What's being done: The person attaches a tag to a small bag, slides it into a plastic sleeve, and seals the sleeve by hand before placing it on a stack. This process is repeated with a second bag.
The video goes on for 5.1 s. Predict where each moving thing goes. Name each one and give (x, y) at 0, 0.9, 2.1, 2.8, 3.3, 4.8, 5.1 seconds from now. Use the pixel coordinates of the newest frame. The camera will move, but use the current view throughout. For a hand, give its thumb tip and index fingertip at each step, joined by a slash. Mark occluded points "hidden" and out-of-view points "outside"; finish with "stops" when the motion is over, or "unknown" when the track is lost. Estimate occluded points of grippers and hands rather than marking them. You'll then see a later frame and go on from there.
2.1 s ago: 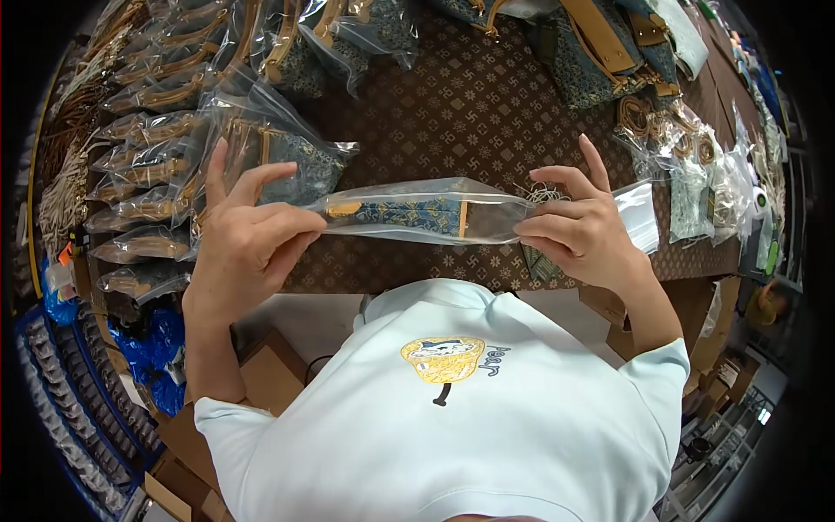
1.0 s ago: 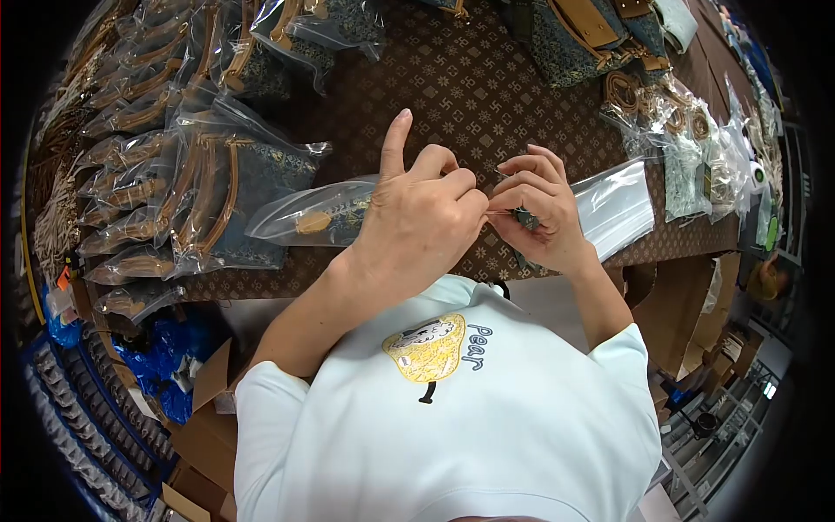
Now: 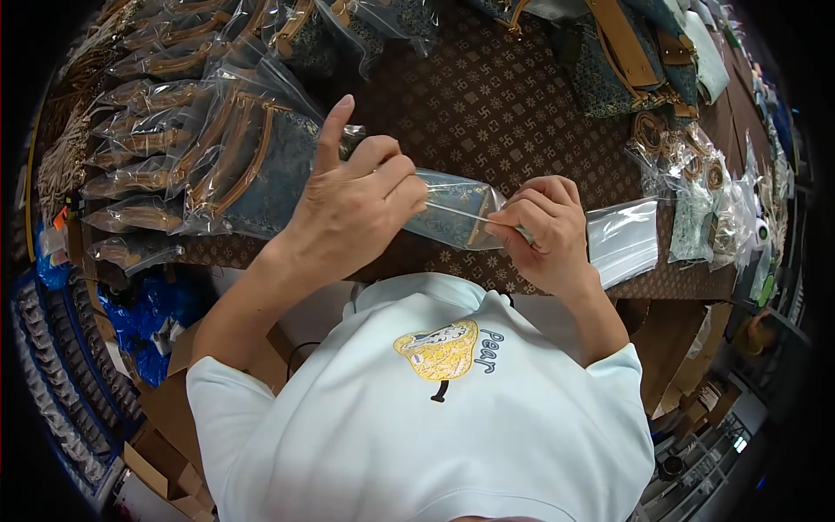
blue patterned handbag with tan trim: (437, 206) (440, 185) (364, 62) stops
clear plastic zip sleeve: (437, 209) (425, 166) (368, 41) (361, 52) stops
blue patterned handbag with tan trim: (502, 9) (502, 9) outside (525, 33) (445, 203) (454, 209) (454, 209)
left hand: (416, 199)/(408, 195) (387, 154)/(368, 117) (391, 131)/(378, 84) (428, 119)/(382, 17) (409, 218)/(412, 210) (392, 141)/(442, 143) (308, 157)/(384, 135)
right hand: (498, 225)/(502, 222) (475, 222)/(481, 173) outside (596, 73)/(595, 57) (478, 184)/(505, 145) (482, 230)/(490, 222) (512, 214)/(486, 179)

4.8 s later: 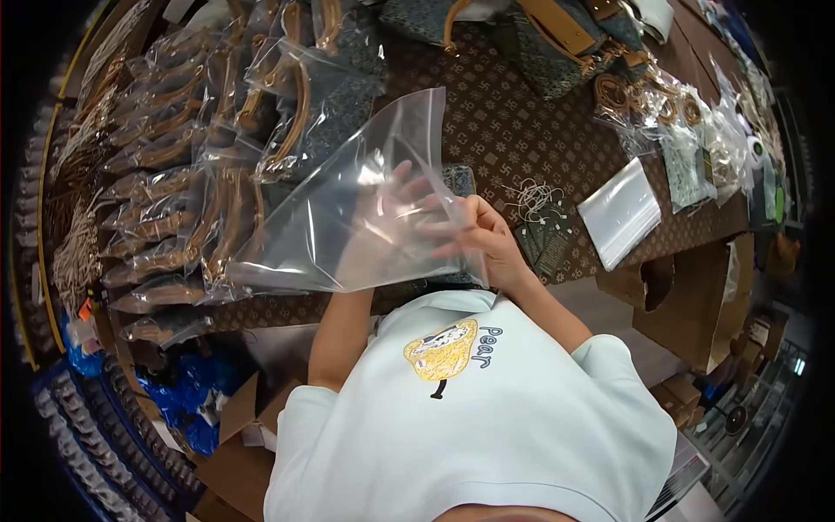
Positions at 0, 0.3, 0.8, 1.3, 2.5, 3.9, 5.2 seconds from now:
clear plastic zip sleeve: (365, 209) (368, 204) (430, 215) (443, 190) (442, 171) (427, 159) (433, 159)
left hand: (365, 180)/(412, 168) (298, 213)/(357, 177) (356, 171)/(358, 158) (480, 179)/(458, 146) (447, 227)/(446, 224) (367, 218)/(360, 226) (382, 217)/(382, 204)
right hand: (460, 236)/(466, 226) (484, 213)/(455, 189) (511, 211)/(501, 211) (488, 235)/(479, 237) (459, 221)/(457, 228) (503, 180)/(517, 185) (489, 204)/(486, 194)

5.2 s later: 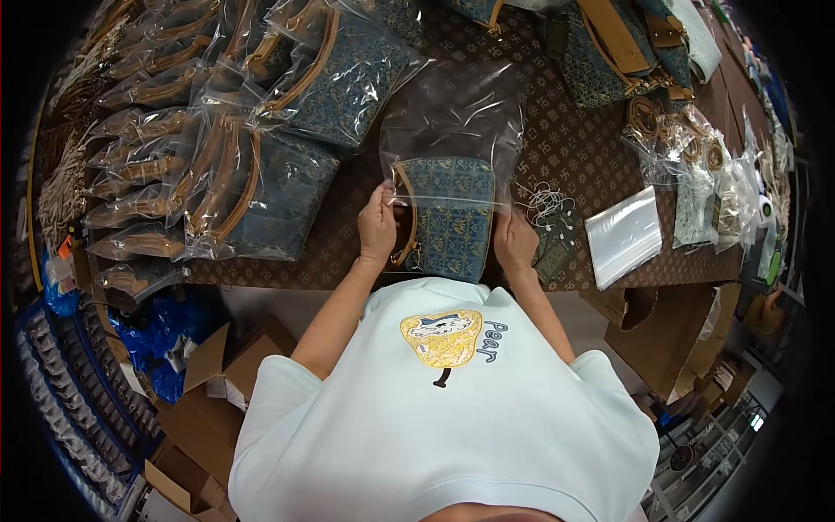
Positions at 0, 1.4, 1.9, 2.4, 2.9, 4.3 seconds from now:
blue patterned handbag with tan trim: (446, 215) (446, 215) (430, 159) (442, 151) (455, 145) (463, 152)
clear plastic zip sleeve: (453, 141) (456, 140) (463, 129) (471, 125) (479, 121) (470, 130)
dark green hang tag: hidden (441, 237) (438, 222) (446, 219) (447, 204) (476, 166)
left hand: (386, 192)/(389, 178) (414, 234)/(395, 215) (405, 188)/(419, 165) (397, 181)/(421, 156) (423, 169)/(428, 164) (419, 190)/(406, 156)
right hand: (502, 201)/(500, 189) (451, 261)/(452, 272) (452, 239)/(450, 255) (463, 237)/(460, 252) (459, 224)/(448, 235) (515, 205)/(523, 190)

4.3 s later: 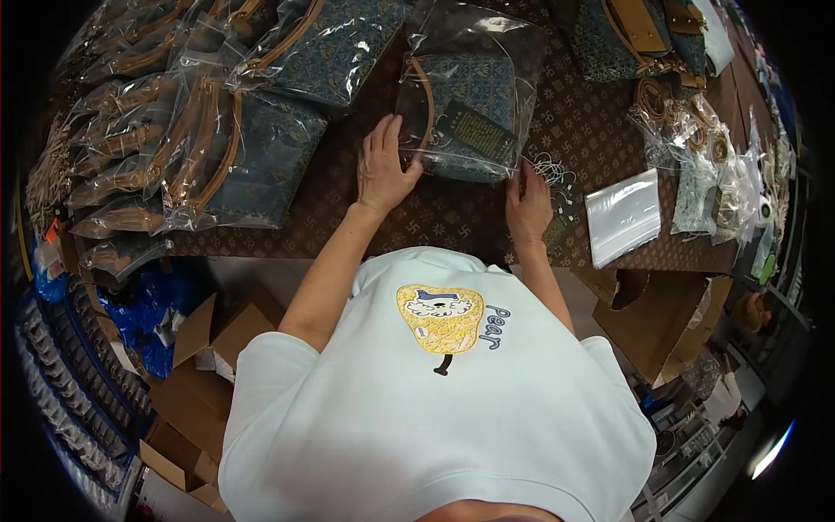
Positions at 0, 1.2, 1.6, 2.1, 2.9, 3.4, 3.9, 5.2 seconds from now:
blue patterned handbag with tan trim: (463, 115) (393, 171) (397, 182) (373, 186) (364, 155) (355, 153) (354, 158) (331, 174)
clear plastic zip sleeve: (470, 94) (428, 161) (420, 163) (396, 174) (368, 137) (380, 141) (376, 146) (330, 167)
left hand: (412, 154)/(400, 118) (280, 198)/(288, 169) (279, 228)/(285, 217) (266, 193)/(274, 191) (277, 202)/(285, 197) (240, 206)/(241, 200) (252, 192)/(254, 188) (468, 180)/(469, 169)
right hand: (515, 175)/(523, 160) (500, 217)/(491, 181) (505, 226)/(505, 219) (527, 185)/(534, 181) (472, 72)/(457, 57) (525, 113)/(518, 112) (495, 152)/(506, 144) (493, 168)/(504, 158)

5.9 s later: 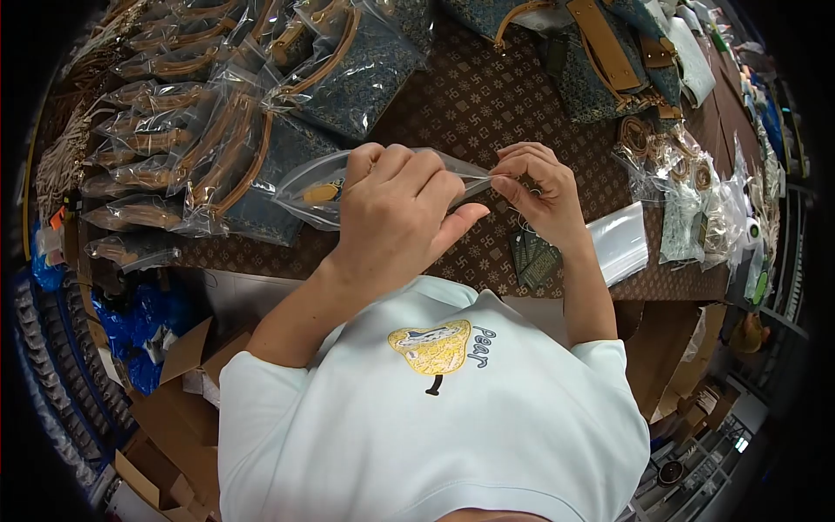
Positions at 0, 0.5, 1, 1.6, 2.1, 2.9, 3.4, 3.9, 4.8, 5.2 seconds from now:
blue patterned handbag with tan trim: (337, 191) (343, 186) (351, 193) (417, 197) (409, 204) (436, 198) (424, 165) (397, 71) (407, 79) (407, 79)
clear plastic zip sleeve: (337, 185) (343, 180) (348, 190) (430, 196) (409, 203) (431, 189) (427, 151) (394, 66) (404, 72) (404, 72)
blue patterned handbag with tan trim: (489, 17) (489, 17) (489, 17) (489, 17) (489, 17) (489, 17) (489, 17) (489, 17) (521, 127) (409, 208)
left hand: (472, 217)/(459, 187) (455, 185)/(458, 167) (471, 189)/(470, 183) (420, 197)/(417, 193) (378, 176)/(372, 178) (436, 199)/(422, 157) (386, 180)/(379, 160) (427, 163)/(432, 120) (477, 175)/(468, 97) (424, 233)/(422, 222)
right hand: (492, 183)/(499, 176) (487, 182)/(492, 173) (486, 186)/(493, 179) (491, 202)/(503, 191) (487, 216)/(493, 215) (463, 232)/(469, 162) (467, 137)/(462, 112) (402, 126)/(425, 87) (579, 85)/(592, 90) (560, 181)/(568, 165)

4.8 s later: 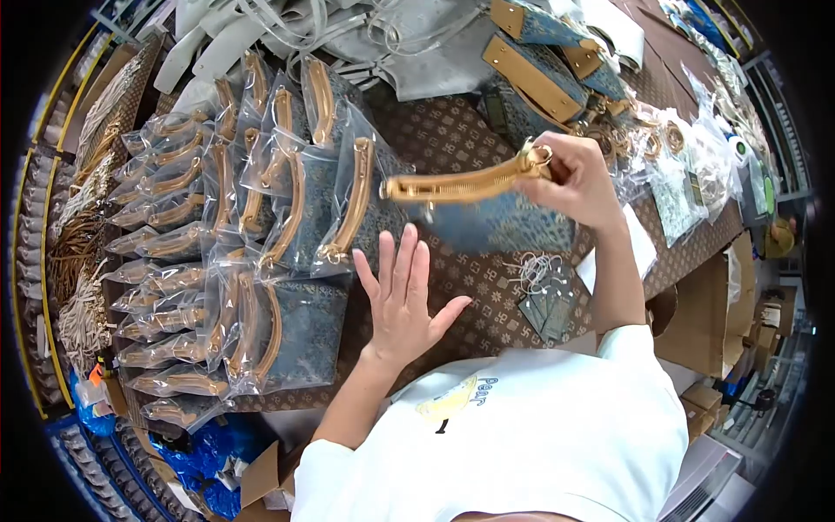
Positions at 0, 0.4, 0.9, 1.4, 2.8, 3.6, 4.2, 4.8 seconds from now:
blue patterned handbag with tan trim: (489, 209) (470, 324) (477, 308) (591, 321) stops
clear plastic zip sleeve: hidden hidden (620, 260) (431, 276) (552, 284) (540, 244) (544, 276) (548, 264)
left hand: (461, 297)/(425, 243) (439, 345)/(435, 332) (455, 328)/(444, 314) (425, 292)/(439, 284) (538, 313)/(545, 300) (530, 269)/(518, 239) (522, 255)/(506, 231) (558, 282)/(554, 250)
right hand: (518, 183)/(532, 175) (538, 258)/(542, 233) (607, 263)/(610, 266) (476, 344)/(472, 329) (561, 297)/(539, 295) (577, 264)/(561, 264) (583, 278)/(571, 279) (563, 286)/(561, 297)

